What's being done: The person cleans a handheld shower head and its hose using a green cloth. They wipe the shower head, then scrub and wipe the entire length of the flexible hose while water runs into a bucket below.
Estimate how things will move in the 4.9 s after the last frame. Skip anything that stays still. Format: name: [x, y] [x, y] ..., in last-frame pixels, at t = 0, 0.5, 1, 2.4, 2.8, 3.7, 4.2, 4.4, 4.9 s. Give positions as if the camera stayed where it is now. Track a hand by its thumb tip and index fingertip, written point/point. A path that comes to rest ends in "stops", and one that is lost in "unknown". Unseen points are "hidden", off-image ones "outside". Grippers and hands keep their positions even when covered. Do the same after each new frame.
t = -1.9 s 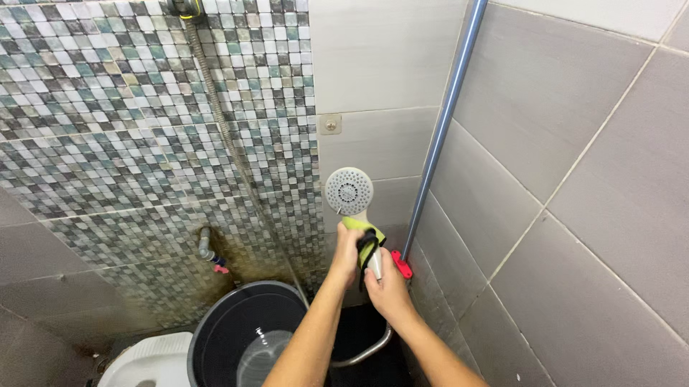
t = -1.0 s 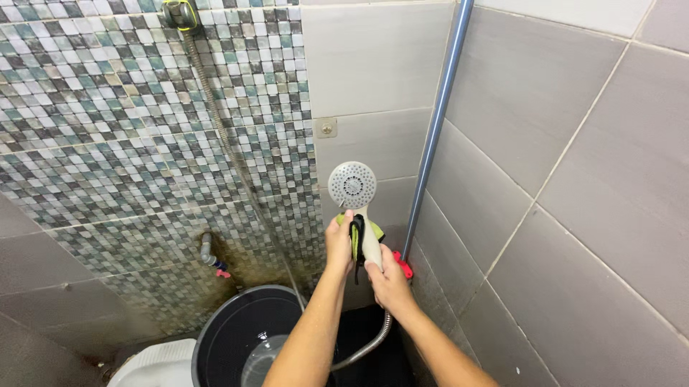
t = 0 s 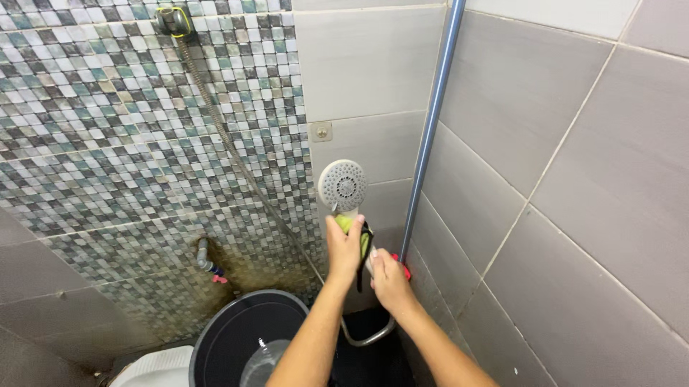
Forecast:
white handheld shower head: [349, 209] [351, 207] [310, 191] [342, 182] [324, 183] [349, 165] [384, 172] [393, 166] [382, 161]
green cloth with black trim: [358, 234] [363, 233] [326, 218] [356, 221] [336, 206] [354, 225] [372, 229] [380, 243] [375, 251]
flexible metal shower hose: [315, 272] [284, 292] [331, 331] [344, 299] [335, 282] [301, 271] [300, 288] [275, 299] [290, 288]
left hand: [360, 217]/[345, 221] [352, 218]/[360, 220] [325, 203]/[324, 200] [366, 209]/[358, 205] [338, 189]/[336, 190] [371, 227]/[359, 214] [388, 238]/[382, 223] [393, 245]/[388, 238] [385, 246]/[386, 243]
right hand: [376, 254]/[370, 266] [377, 250]/[367, 275] [364, 271]/[365, 268] [369, 251]/[368, 265] [364, 258]/[367, 271] [380, 226]/[380, 216] [370, 186]/[373, 189] [378, 172]/[384, 178] [371, 172]/[374, 177]

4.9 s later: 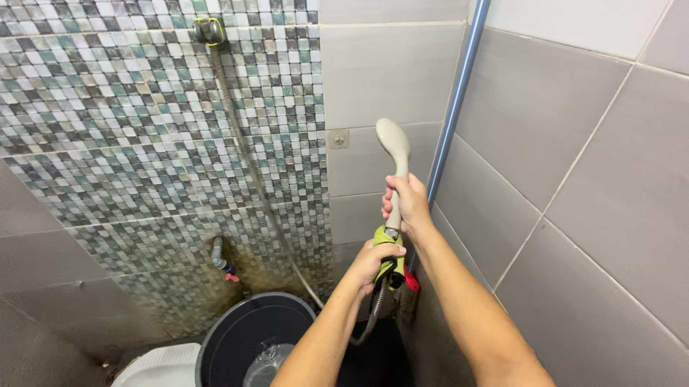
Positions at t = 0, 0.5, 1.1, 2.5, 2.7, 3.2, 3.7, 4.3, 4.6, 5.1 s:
white handheld shower head: [402, 167] [396, 158] [405, 166] [401, 176] [398, 174] [402, 187] [381, 199] [423, 212] [422, 220] [394, 203]
green cloth with black trim: [390, 254] [383, 247] [378, 256] [376, 241] [377, 249] [375, 246] [349, 272] [369, 261] [366, 260] [359, 278]
flexible metal shower hose: [306, 284] [310, 286] [301, 293] [316, 281] [313, 287] [300, 296] [302, 270] [293, 295] [290, 295] [301, 285]
left hand: [401, 249]/[401, 246] [395, 247]/[393, 245] [391, 259]/[387, 256] [393, 245]/[381, 242] [393, 259]/[388, 246] [388, 257]/[380, 241] [359, 277]/[368, 259] [377, 277]/[368, 265] [370, 276]/[361, 264] [375, 279]/[372, 272]
right hand: [390, 177]/[392, 182] [383, 169]/[385, 174] [393, 177]/[396, 180] [378, 197]/[387, 194] [386, 201]/[388, 198] [379, 199]/[384, 202] [386, 227]/[373, 214] [400, 243]/[398, 237] [394, 247]/[386, 238] [369, 247]/[375, 242]

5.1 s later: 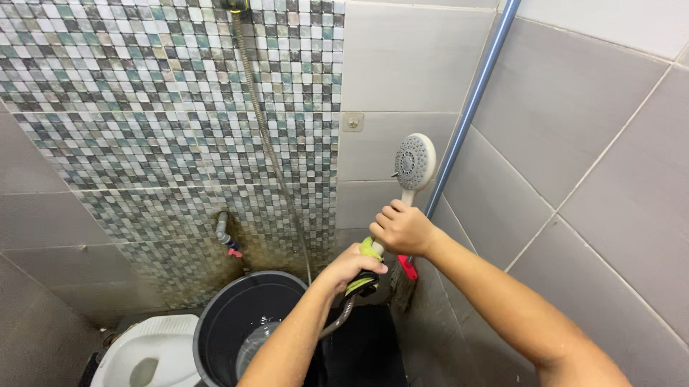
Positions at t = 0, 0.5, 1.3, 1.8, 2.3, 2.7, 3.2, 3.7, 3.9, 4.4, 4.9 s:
white handheld shower head: [408, 193] [427, 198] [396, 190] [391, 184] [389, 176] [389, 176] [389, 173] [394, 173] [396, 169] [411, 157] [409, 165]
green cloth with black trim: [366, 267] [376, 249] [369, 264] [364, 258] [375, 264] [380, 258] [381, 256] [382, 261] [381, 265] [377, 273] [370, 244]
flexible metal shower hose: [308, 269] [292, 280] [315, 273] [303, 267] [308, 276] [323, 272] [312, 280] [318, 281] [321, 280] [310, 282] [322, 266]
left hand: [382, 268]/[380, 262] [382, 265]/[374, 251] [383, 258]/[381, 251] [377, 256]/[373, 250] [386, 246]/[389, 250] [389, 244]/[392, 243] [389, 246]/[391, 241] [392, 256]/[386, 258] [392, 258]/[387, 259] [391, 267]/[382, 263] [364, 242]/[356, 233]
right hand: [380, 236]/[386, 232] [402, 245]/[397, 242] [370, 234]/[374, 233] [383, 226]/[362, 208] [383, 201]/[369, 207] [376, 194]/[376, 202] [377, 187]/[378, 197] [382, 185]/[383, 194] [383, 181]/[385, 191] [397, 169]/[398, 178] [384, 186]/[393, 187]

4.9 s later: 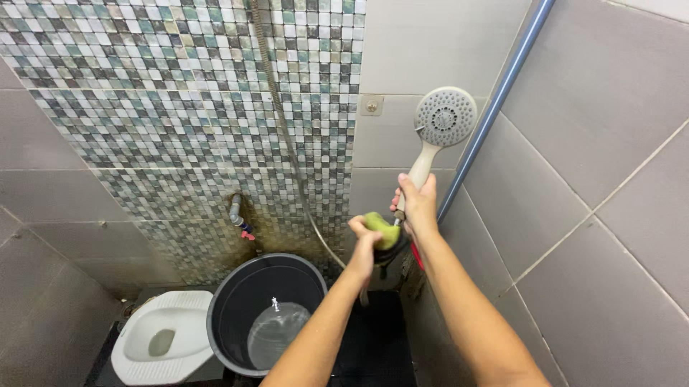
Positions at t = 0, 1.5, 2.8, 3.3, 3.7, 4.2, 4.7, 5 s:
white handheld shower head: [428, 153] [439, 169] [453, 171] [454, 167] [452, 160] [451, 155] [437, 147] [426, 139]
green cloth with black trim: [383, 234] [384, 254] [387, 234] [391, 248] [391, 255] [378, 234] [395, 232] [396, 232]
left hand: [377, 232]/[369, 222] [381, 222]/[395, 225] [395, 239]/[392, 229] [394, 237]/[400, 232] [389, 233]/[400, 233] [368, 215]/[383, 216] [406, 218]/[410, 217] [406, 221]/[410, 220]
right hand: [401, 175]/[410, 176] [403, 191]/[413, 192] [413, 189]/[425, 193] [417, 189]/[424, 189] [422, 186]/[422, 184] [417, 180]/[423, 180] [411, 168]/[415, 173] [405, 160]/[410, 167]

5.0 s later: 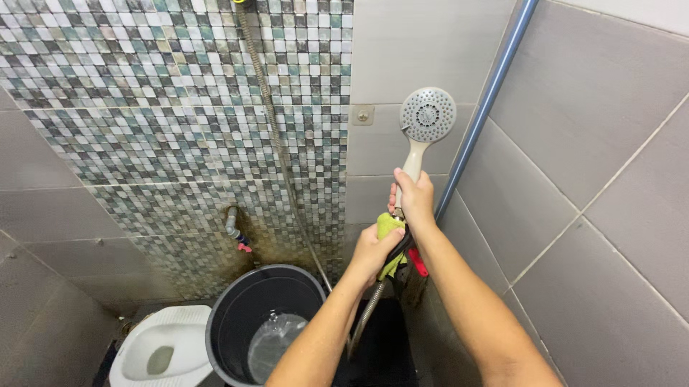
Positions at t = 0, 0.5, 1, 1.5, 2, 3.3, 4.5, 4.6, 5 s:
white handheld shower head: [418, 148] [411, 146] [424, 131] [451, 124] [429, 147] [379, 287] [414, 275] [417, 270] [411, 265]
green cloth with black trim: [392, 241] [390, 243] [393, 249] [391, 268] [384, 269] [366, 247] [390, 252] stops
flexible metal shower hose: [322, 272] [330, 273] [328, 274] [320, 275] [318, 277] [305, 261] [315, 271] stops
left hand: [401, 229]/[405, 228] [397, 230]/[401, 231] [400, 238]/[402, 240] [399, 262]/[396, 260] [392, 262]/[388, 257] [376, 241]/[373, 237] [396, 238]/[398, 240] stops
right hand: [398, 169]/[402, 176] [393, 166]/[397, 173] [405, 149]/[410, 155] [430, 142]/[435, 147] [410, 162]/[412, 166] [401, 215]/[403, 232] [394, 194]/[406, 205] [394, 192]/[407, 203] [396, 187]/[409, 197]

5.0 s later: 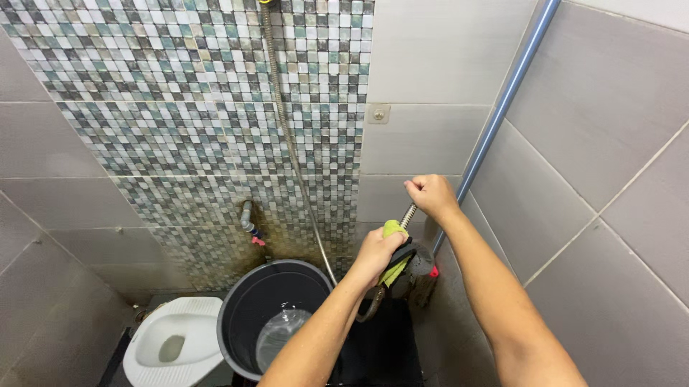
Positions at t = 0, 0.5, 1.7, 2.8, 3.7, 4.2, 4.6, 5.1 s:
white handheld shower head: [420, 260] [440, 251] [389, 318] [411, 288] [396, 323] [438, 305] [399, 319] [412, 308]
green cloth with black trim: [397, 248] [398, 261] [389, 248] [396, 250] [368, 249] [390, 228] [381, 229] [368, 250]
flexible metal shower hose: [325, 258] [318, 258] [317, 254] [322, 255] [310, 221] [311, 232] [309, 235] [311, 222]
left hand: [404, 236]/[407, 239] [406, 250]/[407, 253] [399, 239]/[404, 239] [402, 241]/[403, 244] [392, 254]/[389, 252] [388, 238]/[380, 229] [384, 234]/[375, 229] [388, 256]/[389, 252]
right hand: [406, 183]/[419, 193] [423, 177]/[431, 186] [388, 212]/[395, 231] [408, 187]/[419, 198] [398, 240]/[402, 233] [399, 226]/[407, 239] [403, 230]/[408, 236] [406, 250]/[392, 237]

